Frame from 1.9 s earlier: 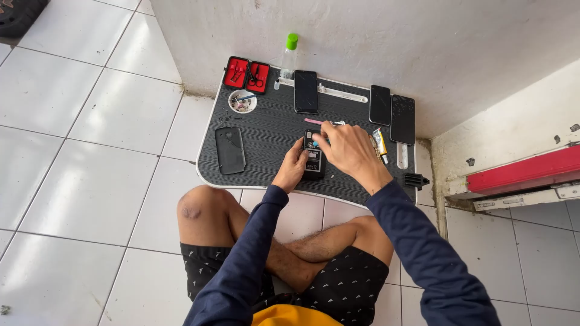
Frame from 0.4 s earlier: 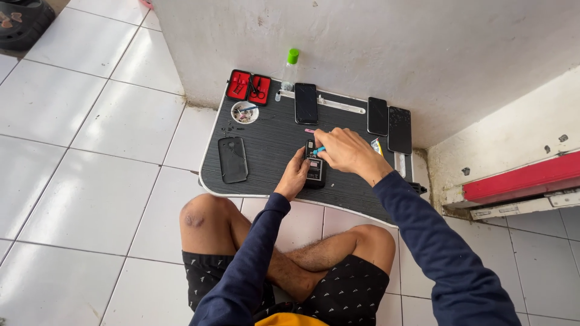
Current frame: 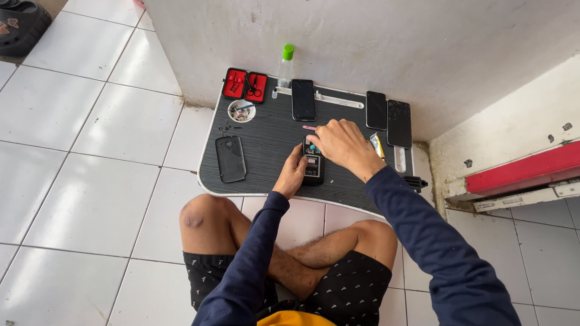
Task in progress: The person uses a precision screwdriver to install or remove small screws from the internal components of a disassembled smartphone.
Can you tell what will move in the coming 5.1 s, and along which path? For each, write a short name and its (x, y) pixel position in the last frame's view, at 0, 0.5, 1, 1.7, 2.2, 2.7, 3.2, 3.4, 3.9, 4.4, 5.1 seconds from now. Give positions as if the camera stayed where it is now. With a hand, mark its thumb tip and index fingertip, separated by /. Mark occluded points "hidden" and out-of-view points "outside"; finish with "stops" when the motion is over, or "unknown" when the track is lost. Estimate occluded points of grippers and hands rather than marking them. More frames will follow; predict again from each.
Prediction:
blue precision screwdriver: (313, 147) (314, 148) (315, 149) (318, 147) (312, 149) (309, 154) (306, 159) (318, 153) (312, 157) (268, 153) (250, 152)
right hand: (315, 137)/(323, 136) (318, 146)/(319, 137) (317, 151)/(318, 136) (316, 149)/(320, 143) (317, 148)/(318, 135) (315, 149)/(319, 143) (310, 150)/(316, 148) (318, 157)/(322, 153) (301, 157)/(305, 151) (251, 157)/(252, 152) (249, 152)/(248, 151)

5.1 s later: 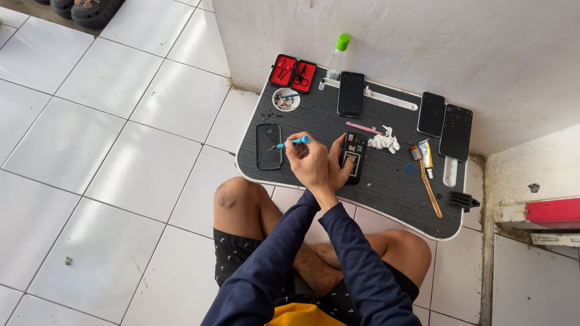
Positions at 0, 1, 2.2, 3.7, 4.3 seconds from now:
blue precision screwdriver: (290, 143) (284, 149) (314, 147) (388, 178) (385, 179)
left hand: (354, 158)/(350, 132) (355, 159)/(352, 133) (344, 157)/(341, 138) (338, 147)/(350, 137) (339, 149)/(349, 135)
right hand: (289, 143)/(287, 142) (282, 149)/(281, 148) (319, 147)/(316, 145) (392, 176)/(387, 174) (387, 178)/(384, 175)

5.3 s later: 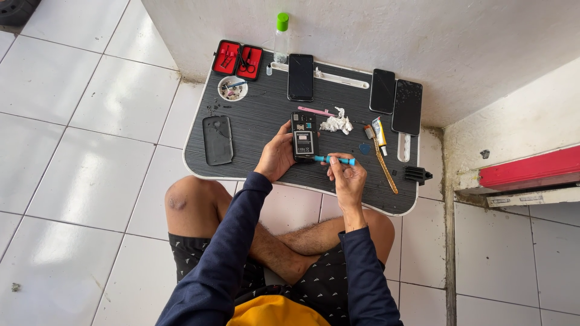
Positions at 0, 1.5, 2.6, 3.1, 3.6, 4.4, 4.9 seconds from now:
blue precision screwdriver: (330, 159) (294, 154) (300, 148) (297, 148) (299, 148) (295, 150) (293, 152)
right hand: (332, 159)/(329, 156) (296, 156)/(295, 138) (294, 147)/(305, 135) (289, 151)/(298, 133) (289, 154)/(304, 135) (296, 149)/(304, 139) (297, 153)/(298, 140)

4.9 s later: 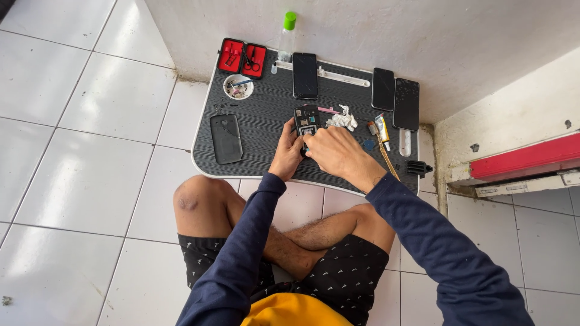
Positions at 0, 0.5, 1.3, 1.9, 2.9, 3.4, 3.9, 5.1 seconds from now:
blue precision screwdriver: (306, 149) (310, 152) (315, 149) (308, 149) (254, 145) (243, 151) (247, 150) (346, 157)
left hand: (301, 137)/(298, 118) (299, 136)/(296, 118) (298, 137)/(294, 117) (298, 137)/(294, 118) (294, 136)/(298, 122) (310, 134)/(299, 116) (267, 147)/(278, 133) (304, 140)/(299, 116)
right hand: (311, 150)/(311, 138) (319, 151)/(312, 136) (319, 150)/(319, 137) (313, 152)/(314, 141) (261, 141)/(260, 139) (252, 137)/(251, 137) (263, 136)/(260, 135) (357, 157)/(351, 155)

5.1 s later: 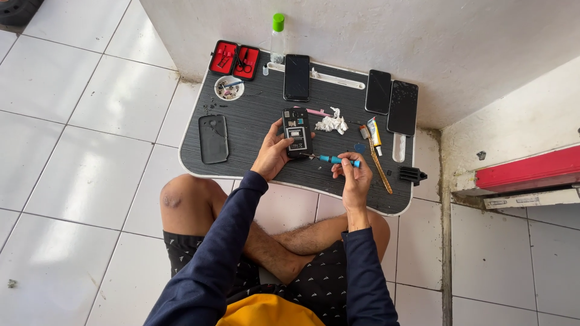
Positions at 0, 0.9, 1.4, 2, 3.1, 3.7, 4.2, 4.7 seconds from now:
blue precision screwdriver: (333, 159) (331, 161) (326, 163) (317, 175) (313, 172) (311, 151) (303, 150) (309, 152)
right hand: (344, 159)/(339, 157) (341, 160)/(335, 159) (333, 162)/(329, 161) (320, 180)/(315, 173) (317, 181)/(311, 173) (316, 151)/(314, 137) (305, 147)/(312, 142) (310, 153)/(314, 141)

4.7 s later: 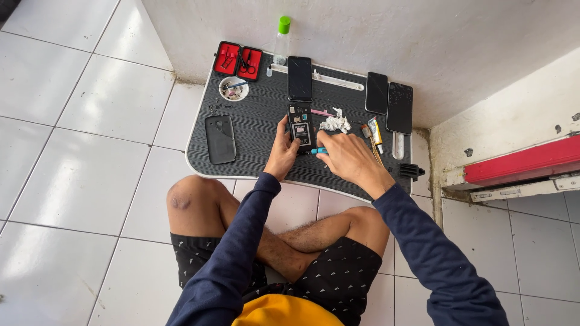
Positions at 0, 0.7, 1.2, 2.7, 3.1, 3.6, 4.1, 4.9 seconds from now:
right hand: (320, 152)/(322, 141) (320, 159)/(325, 154) (318, 160)/(327, 157) (316, 151)/(324, 154) (327, 160)/(323, 150) (317, 160)/(322, 152) (317, 160)/(320, 152) (316, 161)/(320, 156)

